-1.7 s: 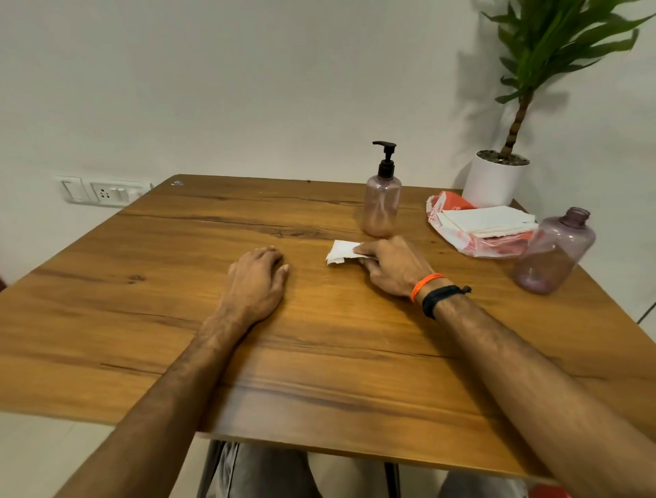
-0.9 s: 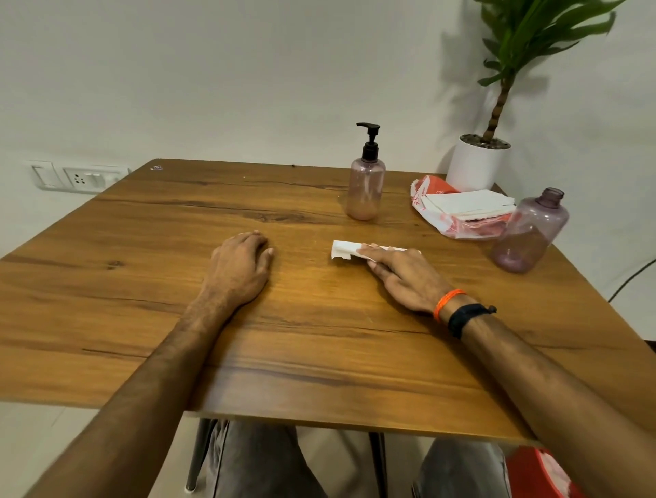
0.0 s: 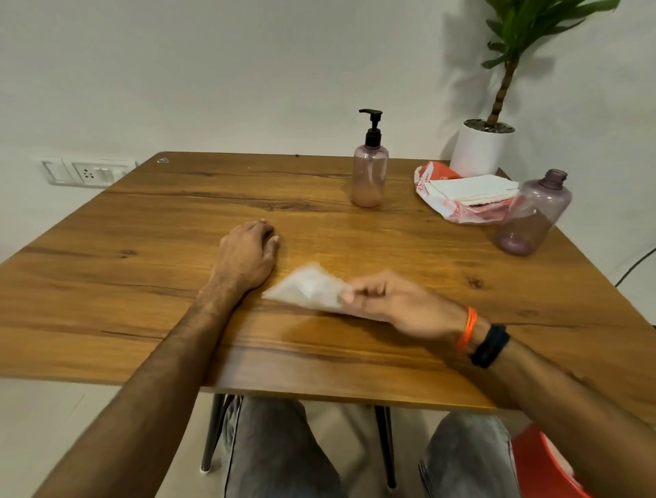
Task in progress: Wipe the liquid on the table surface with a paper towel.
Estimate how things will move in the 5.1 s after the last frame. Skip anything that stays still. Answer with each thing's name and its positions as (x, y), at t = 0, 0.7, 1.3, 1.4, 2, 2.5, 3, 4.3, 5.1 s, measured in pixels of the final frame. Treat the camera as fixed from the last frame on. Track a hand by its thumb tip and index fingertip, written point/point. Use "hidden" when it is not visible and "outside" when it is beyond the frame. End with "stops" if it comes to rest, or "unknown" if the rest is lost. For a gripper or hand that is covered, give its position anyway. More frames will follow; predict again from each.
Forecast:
white paper towel: (320, 292) (328, 241) (318, 282) (321, 291) (403, 259) (330, 243) (357, 239) (352, 224) (349, 228)
left hand: (275, 239)/(269, 228) (275, 238)/(269, 228) (274, 238)/(268, 229) (275, 240)/(269, 230) (275, 240)/(268, 229) (274, 239)/(269, 229) (275, 239)/(270, 228) (274, 237)/(268, 227) (335, 228)/(322, 220)
right hand: (340, 296)/(339, 322) (338, 251)/(325, 233) (326, 295)/(298, 287) (332, 303)/(302, 300) (407, 257)/(402, 269) (350, 241)/(332, 234) (382, 247)/(359, 234) (360, 226)/(343, 215) (351, 223)/(350, 205)

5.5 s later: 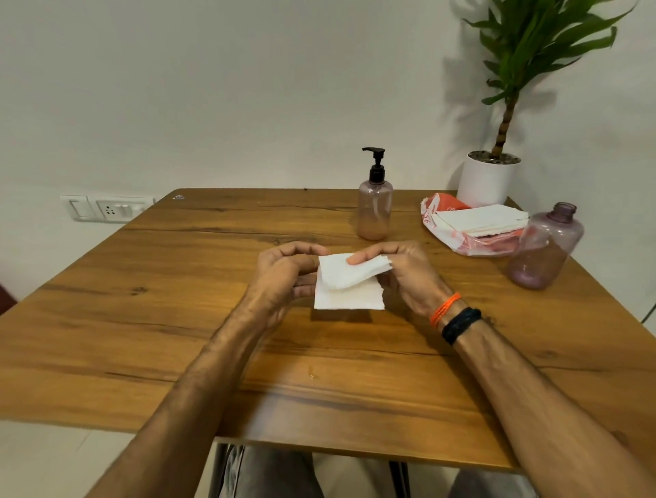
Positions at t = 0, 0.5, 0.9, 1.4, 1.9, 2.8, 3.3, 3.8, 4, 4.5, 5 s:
white paper towel: (351, 281) (345, 278) (358, 255) (337, 257) (305, 311) (305, 264) (328, 279) (350, 235) (349, 255) (357, 249) (337, 293)
left hand: (315, 261)/(327, 256) (332, 261)/(310, 241) (294, 266)/(282, 244) (261, 285)/(256, 269) stops
right hand: (361, 257)/(352, 262) (344, 272)/(350, 243) (352, 253)/(349, 240) (336, 267)/(329, 251) (312, 324)/(289, 306) (317, 273)/(292, 260) (349, 286)/(317, 273) (372, 242)/(348, 226) (365, 267)/(340, 253) (368, 247)/(350, 244) (357, 309)/(321, 295)

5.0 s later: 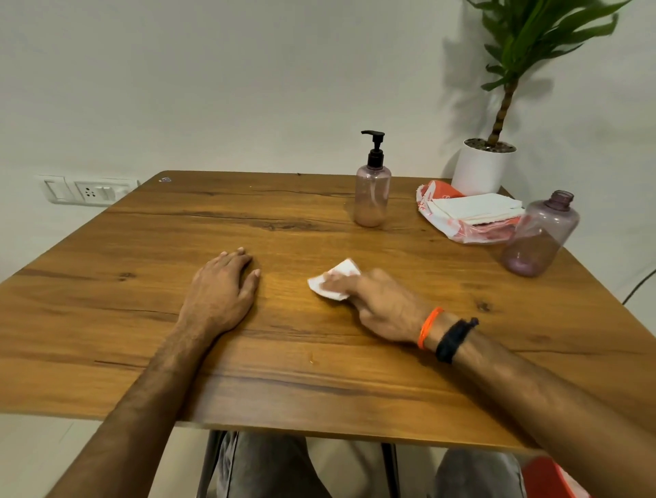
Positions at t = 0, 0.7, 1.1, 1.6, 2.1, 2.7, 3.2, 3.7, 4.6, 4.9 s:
white paper towel: (335, 279) (377, 247) (358, 275) (388, 251) (385, 259) (381, 285) (391, 220) (329, 297) (311, 309) (321, 294)
left hand: (256, 273)/(250, 257) (256, 272)/(249, 255) (256, 272)/(250, 256) (256, 273)/(250, 257) (274, 279)/(275, 260) (275, 281)/(279, 262) (275, 280)/(280, 262) (275, 280)/(279, 262) (274, 280)/(278, 262) (270, 300)/(273, 280)
right hand: (355, 295)/(319, 280) (394, 262)/(367, 245) (367, 274)/(345, 275) (405, 266)/(376, 251) (402, 265)/(375, 256) (403, 302)/(366, 282) (401, 223)/(380, 221) (347, 311)/(311, 300) (331, 320)/(294, 315) (344, 297)/(309, 284)

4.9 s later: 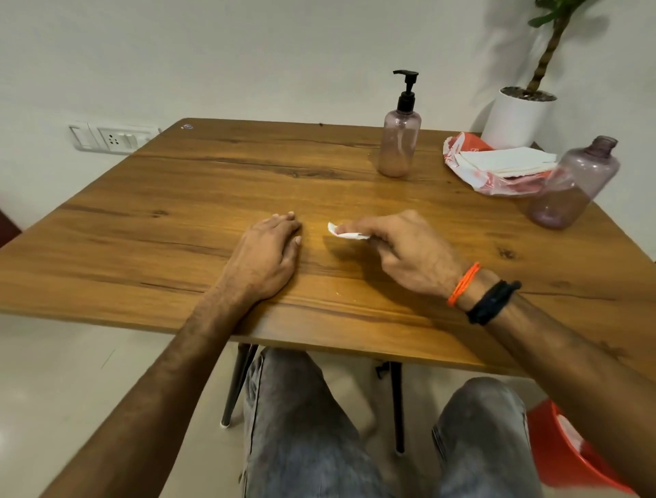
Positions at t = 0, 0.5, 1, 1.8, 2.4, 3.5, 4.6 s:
white paper towel: (348, 232) (337, 314) (344, 259) (350, 281) (383, 266) (400, 345) (353, 243)
right hand: (371, 235)/(338, 222) (356, 337)/(309, 318) (367, 263)/(333, 247) (361, 298)/(322, 282) (404, 275)/(368, 259) (430, 377)/(374, 353) (375, 247)/(340, 232)

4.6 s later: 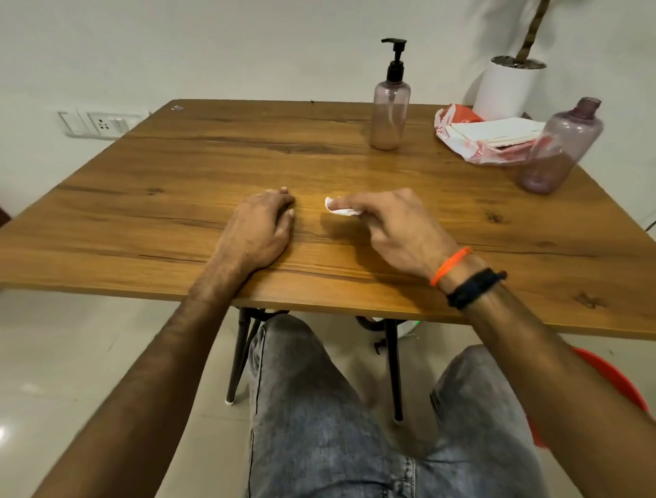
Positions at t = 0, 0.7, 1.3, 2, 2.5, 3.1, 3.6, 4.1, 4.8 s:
white paper towel: (344, 209) (375, 197) (345, 267) (383, 184) (373, 178) (385, 176) (364, 178) (335, 195) (353, 205)
right hand: (366, 212)/(332, 200) (382, 195)/(353, 179) (360, 281)/(323, 277) (380, 186)/(383, 164) (379, 195)/(373, 176) (392, 173)/(389, 164) (378, 184)/(358, 169) (351, 187)/(325, 176) (370, 203)/(340, 190)

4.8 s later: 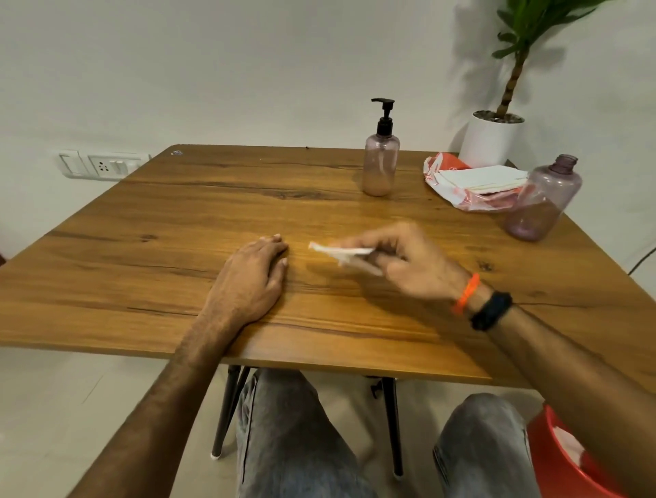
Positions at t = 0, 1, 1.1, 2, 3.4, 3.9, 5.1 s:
white paper towel: (345, 257) (328, 325) (337, 280) (334, 216) (342, 320) (313, 303) (399, 248)
left hand: (287, 261)/(289, 241) (286, 261)/(287, 241) (286, 260)/(288, 242) (286, 259)/(287, 242) (283, 259)/(286, 241) (283, 260)/(287, 243) (380, 245)/(365, 226)
right hand: (362, 255)/(333, 242) (359, 329)/(314, 314) (356, 280)/(322, 267) (364, 225)/(331, 210) (370, 341)/(317, 310) (331, 318)/(289, 287) (404, 244)/(404, 232)

